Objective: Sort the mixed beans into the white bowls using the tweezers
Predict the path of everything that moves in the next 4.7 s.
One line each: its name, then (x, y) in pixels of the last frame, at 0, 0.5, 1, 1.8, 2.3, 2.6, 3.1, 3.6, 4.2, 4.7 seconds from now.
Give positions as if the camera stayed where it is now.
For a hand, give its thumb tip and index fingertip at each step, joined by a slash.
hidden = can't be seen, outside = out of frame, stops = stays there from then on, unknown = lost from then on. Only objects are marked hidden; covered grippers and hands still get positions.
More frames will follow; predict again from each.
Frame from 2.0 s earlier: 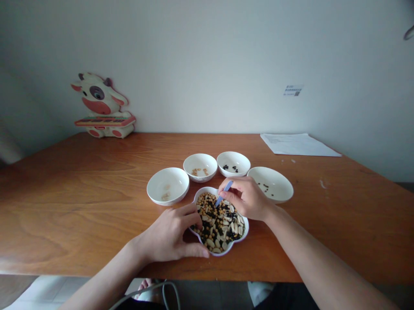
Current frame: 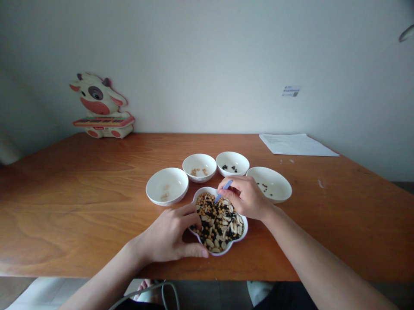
light purple tweezers: (224, 191) (229, 181) (250, 163) (250, 163) (228, 186) (226, 189) (225, 190) (225, 189) (228, 185) (248, 164)
right hand: (220, 190)/(220, 196) (228, 180)/(226, 184) (248, 160)/(246, 163) (247, 162)/(245, 164) (225, 185)/(224, 190) (223, 187)/(223, 193) (222, 188)/(221, 195) (223, 188)/(221, 194) (225, 183)/(223, 189) (245, 163)/(242, 165)

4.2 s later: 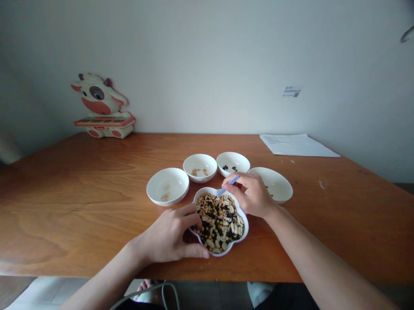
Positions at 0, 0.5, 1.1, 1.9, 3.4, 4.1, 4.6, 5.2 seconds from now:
light purple tweezers: (228, 185) (248, 164) (251, 163) (222, 189) (219, 192) stops
right hand: (226, 183)/(224, 190) (246, 163)/(243, 166) (249, 162)/(247, 163) (220, 188)/(219, 193) (218, 191)/(216, 198) stops

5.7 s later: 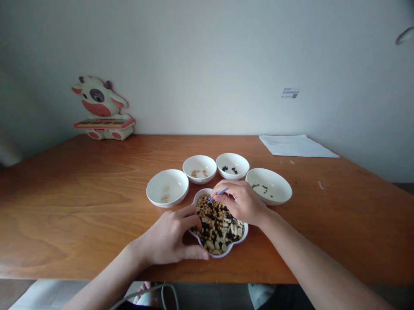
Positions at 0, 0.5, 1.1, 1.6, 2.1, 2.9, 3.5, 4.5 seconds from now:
light purple tweezers: (217, 195) (219, 194) (236, 174) (250, 164) (239, 171) (220, 194) stops
right hand: (214, 195)/(213, 200) (216, 192)/(215, 199) (234, 173)/(231, 175) (249, 163)/(246, 163) (237, 171)/(234, 173) (217, 194)/(216, 198) stops

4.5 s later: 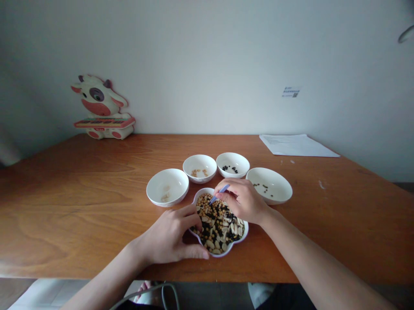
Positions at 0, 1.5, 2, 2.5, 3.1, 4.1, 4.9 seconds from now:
light purple tweezers: (219, 194) (228, 189) (228, 190) (229, 188) (249, 167) (250, 165) (222, 195)
right hand: (217, 193)/(216, 199) (226, 187)/(227, 194) (226, 188)/(226, 194) (226, 186)/(226, 193) (245, 166)/(241, 169) (246, 163)/(244, 165) (218, 195)/(217, 201)

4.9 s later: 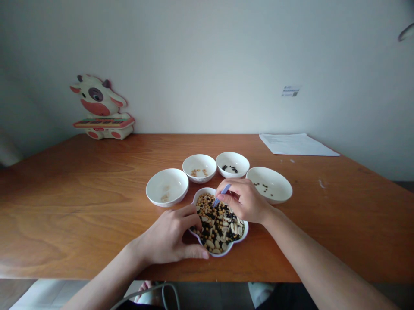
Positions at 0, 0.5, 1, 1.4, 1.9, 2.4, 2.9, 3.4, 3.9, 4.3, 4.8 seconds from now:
light purple tweezers: (222, 195) (220, 196) (220, 196) (220, 196) (223, 193) (234, 177) (251, 159) (246, 161) (225, 191) (223, 201) (226, 197)
right hand: (218, 195)/(217, 201) (216, 197)/(216, 203) (216, 197)/(216, 204) (217, 196)/(216, 202) (220, 192)/(219, 198) (233, 175)/(230, 179) (249, 158)/(246, 159) (245, 160)/(242, 161) (224, 190)/(222, 195) (220, 200)/(219, 205) (223, 197)/(222, 202)

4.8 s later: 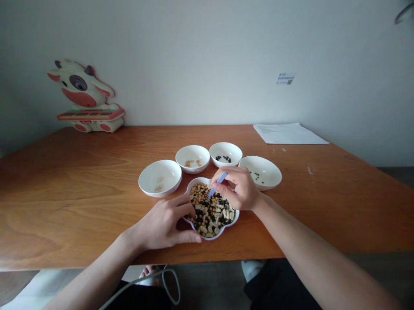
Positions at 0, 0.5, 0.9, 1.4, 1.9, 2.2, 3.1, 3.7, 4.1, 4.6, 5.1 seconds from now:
light purple tweezers: (217, 185) (219, 186) (219, 187) (222, 190) (220, 191) (220, 185) (216, 194) (217, 193) (216, 194) (216, 194) (219, 190)
right hand: (214, 184)/(213, 190) (216, 186)/(216, 192) (215, 187)/(215, 193) (217, 191)/(219, 197) (215, 191)/(218, 196) (215, 186)/(216, 191) (210, 195)/(213, 202) (212, 194)/(214, 200) (211, 195)/(213, 201) (211, 196)/(213, 202) (214, 191)/(215, 197)

